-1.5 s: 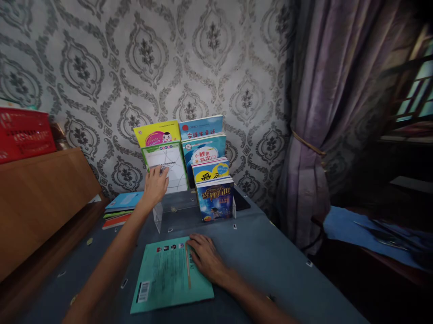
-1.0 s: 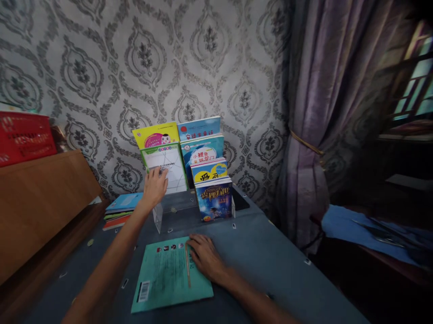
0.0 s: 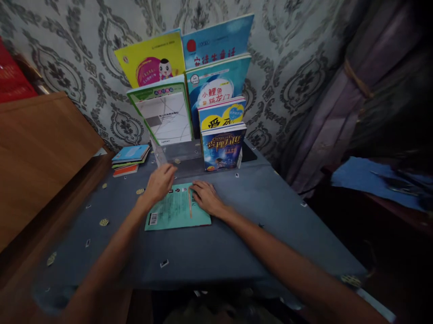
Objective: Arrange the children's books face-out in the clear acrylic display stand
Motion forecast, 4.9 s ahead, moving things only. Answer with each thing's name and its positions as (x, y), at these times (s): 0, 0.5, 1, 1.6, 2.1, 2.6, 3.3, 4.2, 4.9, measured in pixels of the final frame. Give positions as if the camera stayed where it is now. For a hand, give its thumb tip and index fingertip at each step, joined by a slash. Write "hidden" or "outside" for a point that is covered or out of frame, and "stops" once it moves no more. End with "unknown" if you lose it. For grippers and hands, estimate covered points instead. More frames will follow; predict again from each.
teal Journey to the West book: (179, 205) (179, 205) (180, 205) (178, 215) (177, 211) (177, 211) (178, 210) (180, 211) (182, 211)
left hand: (173, 172)/(177, 169) (177, 188)/(179, 185) (176, 189)/(177, 187) (183, 202)/(181, 193) (196, 205)/(200, 195) (161, 188)/(161, 188) (163, 188)/(164, 184) (173, 187)/(173, 183) (184, 183)/(188, 178)
right hand: (193, 193)/(188, 189) (196, 190)/(190, 185) (195, 191)/(189, 187) (204, 202)/(199, 200) (203, 232)/(201, 236) (192, 198)/(187, 194) (191, 194)/(187, 188) stops

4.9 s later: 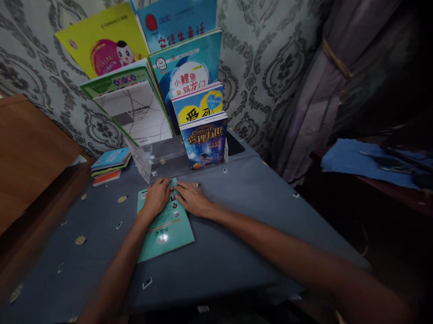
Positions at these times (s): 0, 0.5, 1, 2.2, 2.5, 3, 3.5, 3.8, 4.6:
teal Journey to the West book: (164, 219) (163, 218) (160, 233) (161, 217) (161, 218) (160, 217) (159, 217) (159, 217) (173, 237)
left hand: (168, 186)/(172, 179) (169, 187)/(175, 178) (140, 201)/(139, 208) (144, 205)/(142, 199) (148, 203)/(147, 196) (159, 200)/(160, 193) (178, 198)/(181, 189) (180, 197)/(183, 187) (165, 202)/(154, 203)
right hand: (174, 196)/(171, 191) (177, 191)/(174, 191) (188, 177)/(182, 180) (183, 181)/(178, 181) (192, 180)/(186, 179) stops

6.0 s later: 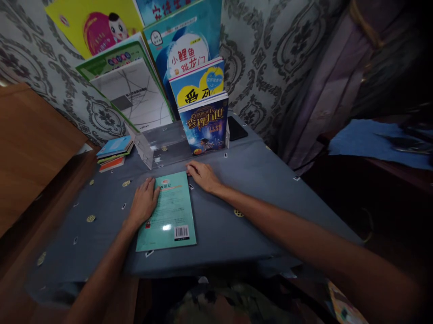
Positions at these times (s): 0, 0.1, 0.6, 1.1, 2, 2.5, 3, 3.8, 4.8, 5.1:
teal Journey to the West book: (167, 209) (167, 209) (167, 208) (168, 207) (160, 203) (159, 202) (160, 203) (162, 189) (192, 219) (189, 232)
left hand: (157, 187)/(156, 179) (158, 186)/(157, 180) (176, 180)/(180, 173) (181, 179)/(185, 171) (155, 176)/(145, 180) (171, 181)/(171, 181) (171, 236)/(176, 200) (165, 192)/(162, 199) (218, 201)/(215, 208) (241, 247)/(219, 231)
right hand: (187, 167)/(183, 169) (186, 169)/(183, 171) (187, 166)/(182, 167) (187, 167)/(182, 169) (190, 164)/(185, 168) (188, 165)/(185, 171) (186, 167)/(184, 174) (190, 161)/(186, 168) (182, 159)/(178, 176) (178, 181)/(175, 176)

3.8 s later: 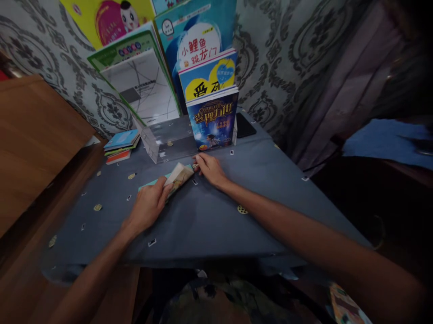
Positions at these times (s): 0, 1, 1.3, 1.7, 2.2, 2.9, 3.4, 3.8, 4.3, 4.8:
teal Journey to the West book: (167, 183) (195, 213) (191, 226) (180, 202) stops
left hand: (169, 185)/(166, 192) (222, 196)/(219, 203) (243, 243)/(222, 226) (215, 235)/(210, 217) (169, 183)/(168, 175) (195, 175)/(198, 166) (192, 174)/(198, 166) (192, 175)/(198, 167) (192, 176)/(198, 167) (169, 180)/(172, 171)
right hand: (195, 156)/(191, 163) (188, 153)/(183, 171) (183, 175)/(180, 170) (192, 167)/(188, 161) (198, 166)/(193, 163) (201, 162)/(194, 159) (201, 165)/(195, 162) (201, 181)/(193, 180) (198, 231)/(192, 222) (198, 245)/(191, 225)

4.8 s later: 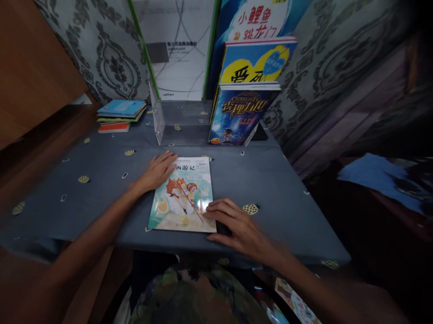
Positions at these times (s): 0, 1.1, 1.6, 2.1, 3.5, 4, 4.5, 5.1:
teal Journey to the West book: (183, 191) (188, 192) (186, 193) (174, 189) (164, 188) (163, 189) (164, 189) (166, 184)
left hand: (174, 165)/(178, 157) (171, 159)/(173, 159) (168, 155)/(173, 158) (165, 148)/(169, 152) (198, 193)/(198, 177) (192, 188)/(193, 182) (194, 195)/(194, 183) (179, 208)/(183, 190)
right hand: (206, 238)/(200, 217) (196, 169)/(197, 155) (206, 153)/(201, 154) (207, 154)/(199, 158) (208, 162)/(200, 160) stops

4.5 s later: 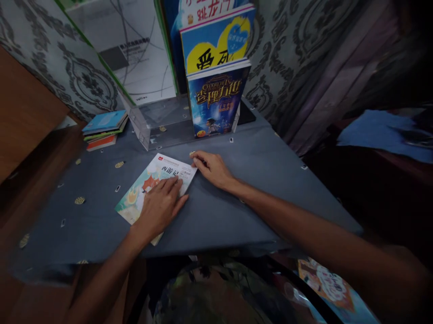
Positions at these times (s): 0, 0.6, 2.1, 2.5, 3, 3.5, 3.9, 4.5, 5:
teal Journey to the West book: (157, 195) (157, 191) (164, 185) (164, 185) (164, 186) (163, 187) (164, 187) (166, 187) (172, 190)
left hand: (186, 195)/(184, 183) (173, 212)/(174, 193) (172, 177)/(172, 167) (183, 182)/(186, 168) (189, 219)/(196, 203) (186, 212)/(191, 203) (188, 217)/(192, 204) (154, 181)/(146, 170) (145, 174)/(143, 170)
right hand: (193, 160)/(186, 160) (193, 161)/(186, 160) (187, 172)/(181, 171) (190, 168)/(183, 168) (188, 171)/(182, 170) (186, 176)/(182, 174) (185, 177)/(182, 175) (179, 192)/(174, 180) (181, 180)/(178, 160)

